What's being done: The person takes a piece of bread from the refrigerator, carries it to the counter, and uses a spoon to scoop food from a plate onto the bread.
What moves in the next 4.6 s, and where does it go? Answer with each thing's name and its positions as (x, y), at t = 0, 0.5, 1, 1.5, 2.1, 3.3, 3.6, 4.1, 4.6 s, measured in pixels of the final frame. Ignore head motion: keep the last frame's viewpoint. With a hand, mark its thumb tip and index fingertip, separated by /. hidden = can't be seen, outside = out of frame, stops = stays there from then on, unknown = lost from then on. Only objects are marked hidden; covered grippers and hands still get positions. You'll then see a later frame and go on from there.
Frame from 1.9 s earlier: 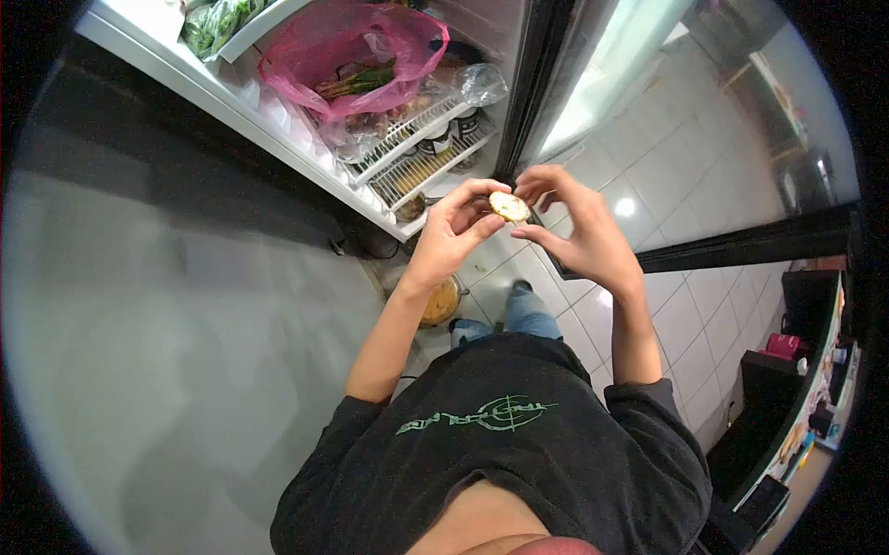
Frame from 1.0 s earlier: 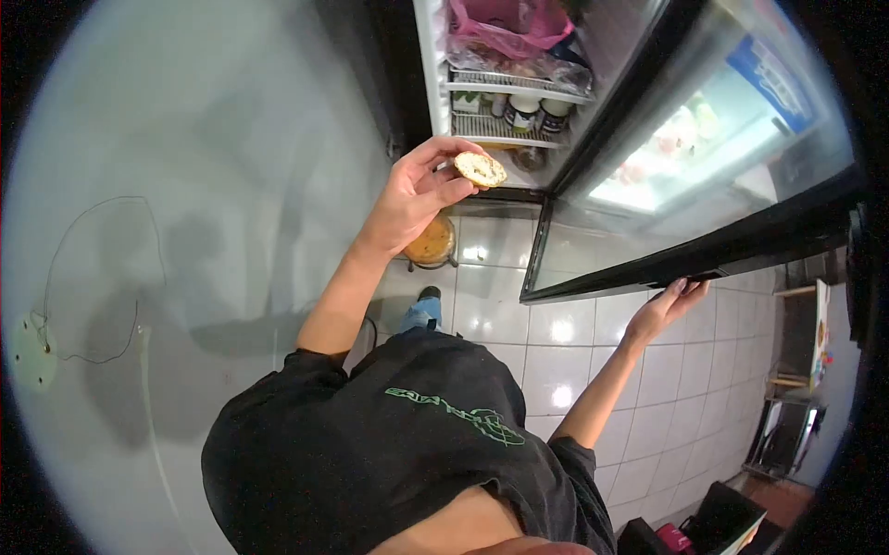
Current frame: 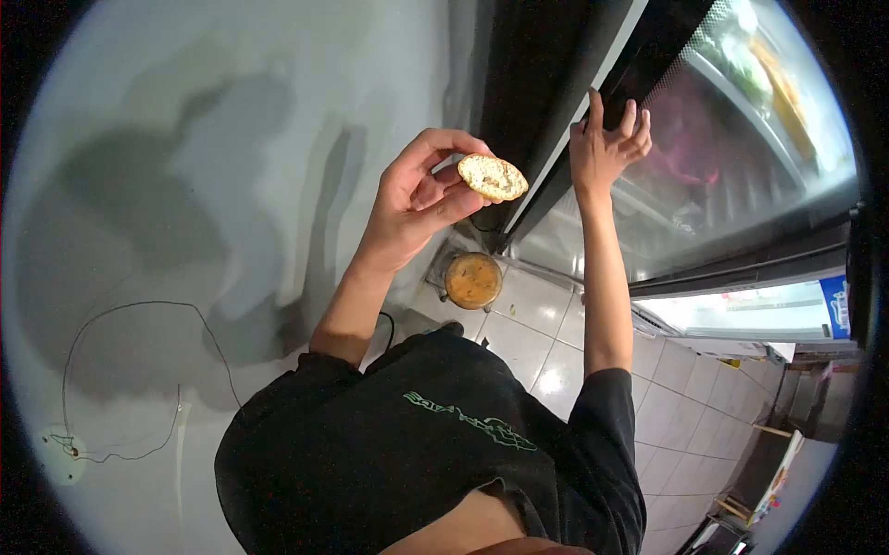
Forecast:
small piece of golden bread: (492, 176) (505, 189) (658, 507) outside outside outside outside outside hidden
left hand: (482, 196)/(479, 143) (497, 207)/(490, 166) (649, 507)/(667, 506) outside outside outside outside unknown
right hand: (590, 118)/(591, 91) (578, 160)/(578, 138) (650, 512)/(658, 513) outside outside outside outside outside unknown

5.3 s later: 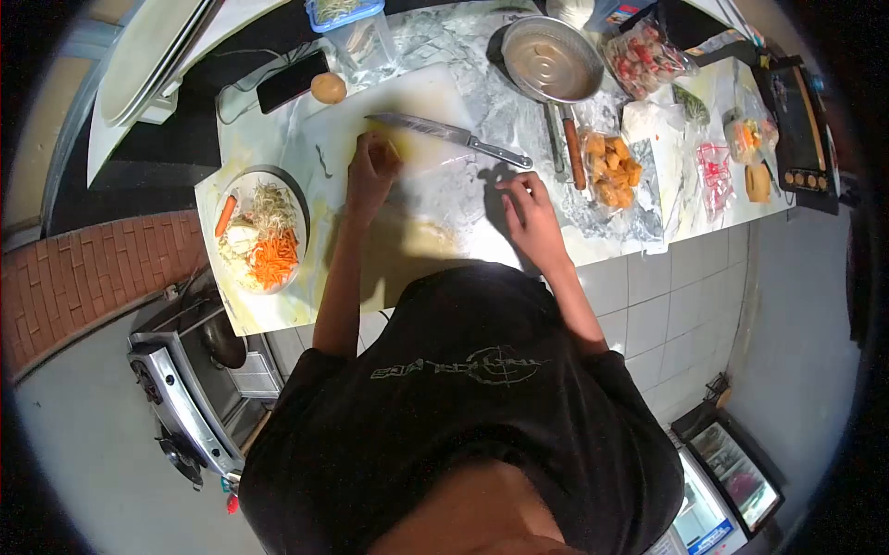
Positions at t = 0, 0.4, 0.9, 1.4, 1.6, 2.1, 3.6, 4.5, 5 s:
triangular piece of golden bread: (388, 148) (432, 176) (488, 192) (487, 195) (479, 189) (484, 186) (514, 188) (386, 185) (370, 139)
clear plastic bag of fried pieces: (611, 171) (611, 171) (611, 171) (611, 171) (611, 171) (603, 157) (682, 166) (681, 176) (681, 176)
left hand: (398, 158)/(382, 133) (440, 186)/(433, 160) (490, 210)/(485, 179) (486, 210)/(479, 178) (479, 206)/(472, 175) (492, 204)/(483, 179) (524, 199)/(518, 176) (386, 191)/(378, 179) (371, 144)/(360, 135)
right hand: (509, 196)/(504, 184) (497, 213)/(495, 189) (505, 206)/(506, 187) (501, 214)/(503, 193) (579, 190)/(581, 177) (599, 166)/(622, 137) (695, 169)/(710, 155) (494, 170)/(494, 144) (485, 154)/(486, 143)

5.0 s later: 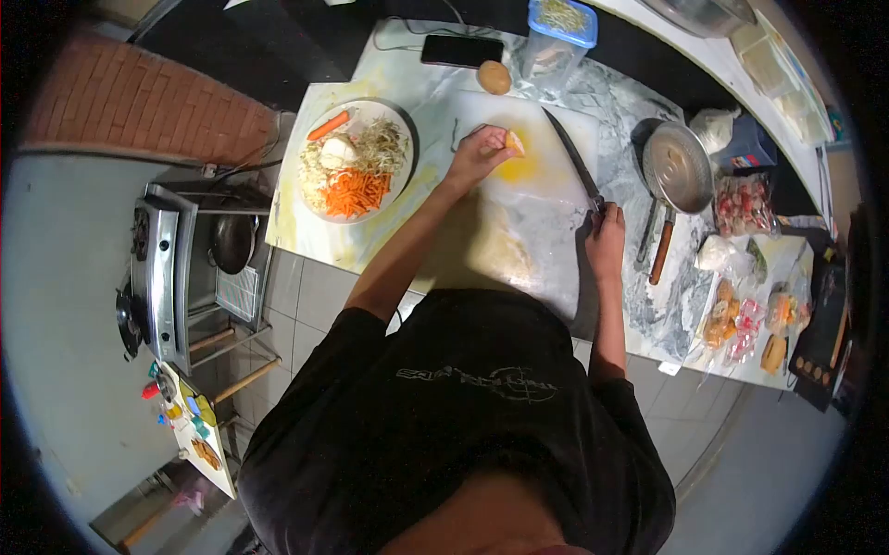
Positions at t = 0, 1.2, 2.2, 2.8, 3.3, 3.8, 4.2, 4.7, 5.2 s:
triangular piece of golden bread: (514, 143) (551, 192) (570, 208) (612, 224) (615, 275) (648, 360) (654, 483) outside outside
large kitchen knife with grey handle: (581, 169) (576, 197) (576, 197) (576, 197) (576, 197) (576, 197) (576, 197) hidden hidden
left hand: (515, 147)/(510, 135) (540, 204)/(548, 170) (543, 198)/(548, 170) (525, 189)/(515, 149) (539, 223)/(542, 181) (636, 358)/(647, 340) (650, 490)/(661, 475) outside outside
right hand: (598, 214)/(603, 205) (570, 229)/(566, 202) (580, 226)/(588, 204) (611, 239)/(626, 220) (609, 291)/(627, 271) (647, 387)/(670, 373) (652, 526)/(665, 525) outside outside

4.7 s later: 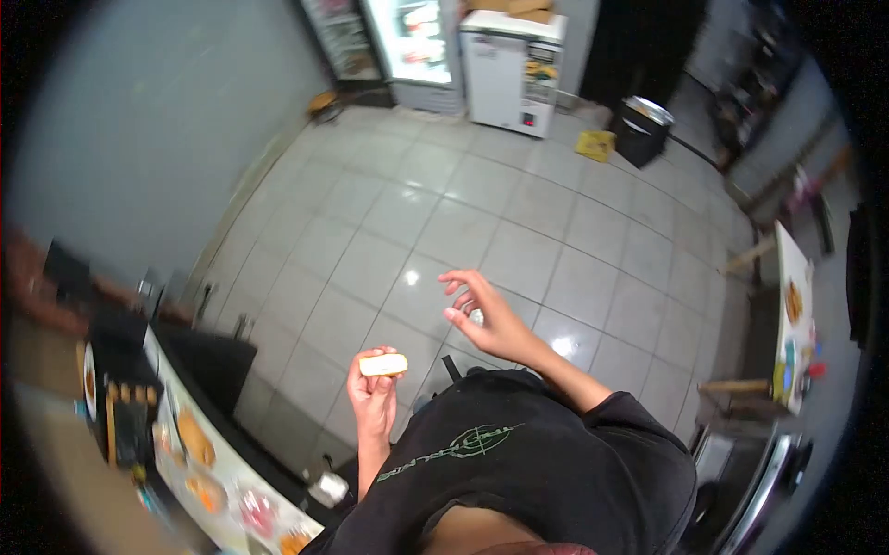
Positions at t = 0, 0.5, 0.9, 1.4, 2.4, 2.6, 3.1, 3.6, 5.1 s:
triangular piece of golden bread: (383, 365) (377, 416) (302, 355) (337, 354) (339, 367) (335, 368) (310, 357) (230, 352) (125, 471)
left hand: (387, 376)/(377, 348) (377, 432)/(375, 398) (300, 366)/(304, 341) (335, 364)/(337, 338) (341, 374)/(347, 352) (336, 373)/(341, 351) (311, 363)/(318, 342) (229, 358)/(228, 344) (124, 469)/(126, 476)
right hand: (451, 310)/(445, 277) (453, 404)/(454, 379) (350, 355)/(348, 336) (360, 373)/(354, 358) (352, 387)/(344, 371) (349, 388)/(342, 372) (318, 376)/(314, 363) (252, 322)/(247, 313) (94, 451)/(93, 454)

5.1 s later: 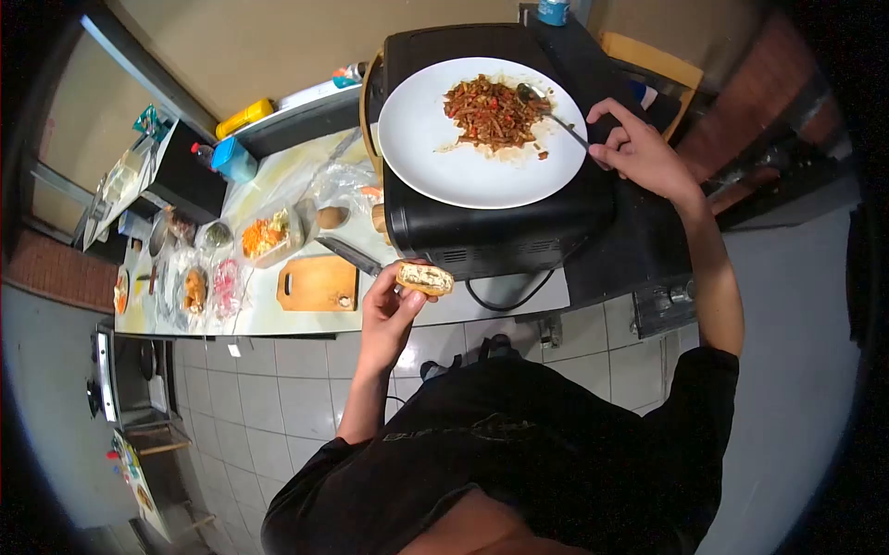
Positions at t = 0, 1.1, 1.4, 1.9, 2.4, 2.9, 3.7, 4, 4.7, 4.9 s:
triangular piece of golden bread: (424, 279) (389, 284) (389, 282) (412, 276) (418, 269) (400, 181) (417, 140) (432, 127) (442, 120) (441, 110)
metal spoon: (558, 121) (588, 109) (587, 92) (570, 100) (583, 95) (582, 84) (555, 77) (533, 66) (496, 75) (499, 60)
left hand: (423, 291)/(421, 262) (385, 295)/(386, 265) (382, 292)/(383, 262) (390, 282)/(406, 256) (392, 272)/(412, 247) (387, 186)/(385, 149) (438, 161)/(406, 116) (453, 148)/(423, 102) (459, 133)/(430, 94) (444, 122)/(425, 88)
right hand: (595, 144)/(595, 124) (635, 77)/(618, 86) (627, 65)/(614, 70) (605, 72)/(593, 81) (624, 67)/(610, 76) (632, 58)/(618, 65) (609, 44)/(592, 53) (576, 30)/(558, 44) (528, 38)/(521, 56) (544, 25)/(532, 43)

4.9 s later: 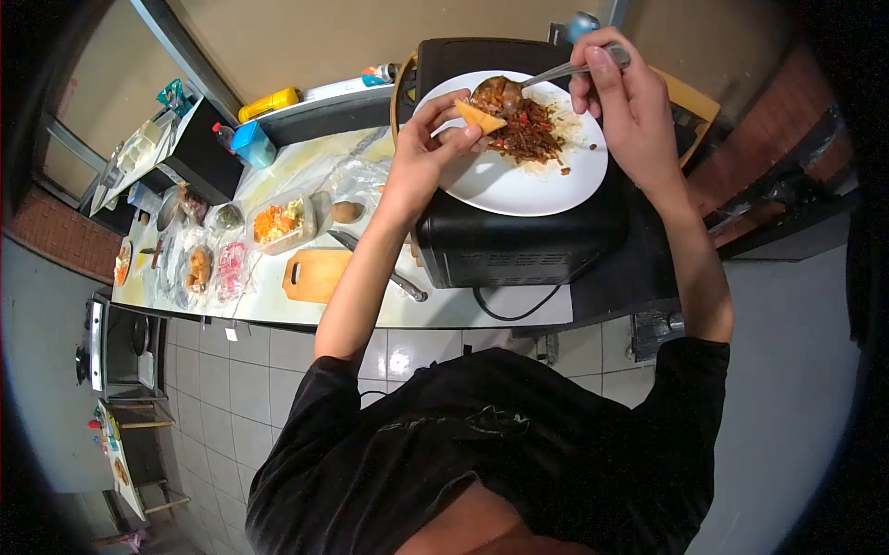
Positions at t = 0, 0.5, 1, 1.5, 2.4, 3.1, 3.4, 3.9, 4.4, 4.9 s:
triangular piece of golden bread: (478, 117) (474, 113) (476, 110) (477, 109) (472, 110) (453, 98) (442, 102) stops
metal spoon: (545, 76) (544, 73) (558, 57) (543, 76) (545, 75) (584, 59) (576, 95) (570, 98) (567, 108) (578, 104)
left hand: (480, 128)/(465, 94) (469, 123)/(460, 89) (472, 120)/(470, 91) (476, 116)/(472, 91) (473, 118)/(474, 96) (452, 106)/(451, 87) (441, 110)/(439, 91) (433, 110)/(434, 90) (436, 112)/(438, 95) (437, 112)/(439, 97)
right hand: (589, 51)/(575, 65) (586, 61)/(574, 65) (628, 34)/(605, 38) (605, 46)/(587, 54) (617, 47)/(590, 52) (644, 40)/(620, 40) (617, 66)/(605, 75) (606, 69)/(595, 78) (599, 74)/(588, 84) (620, 78)/(607, 84)

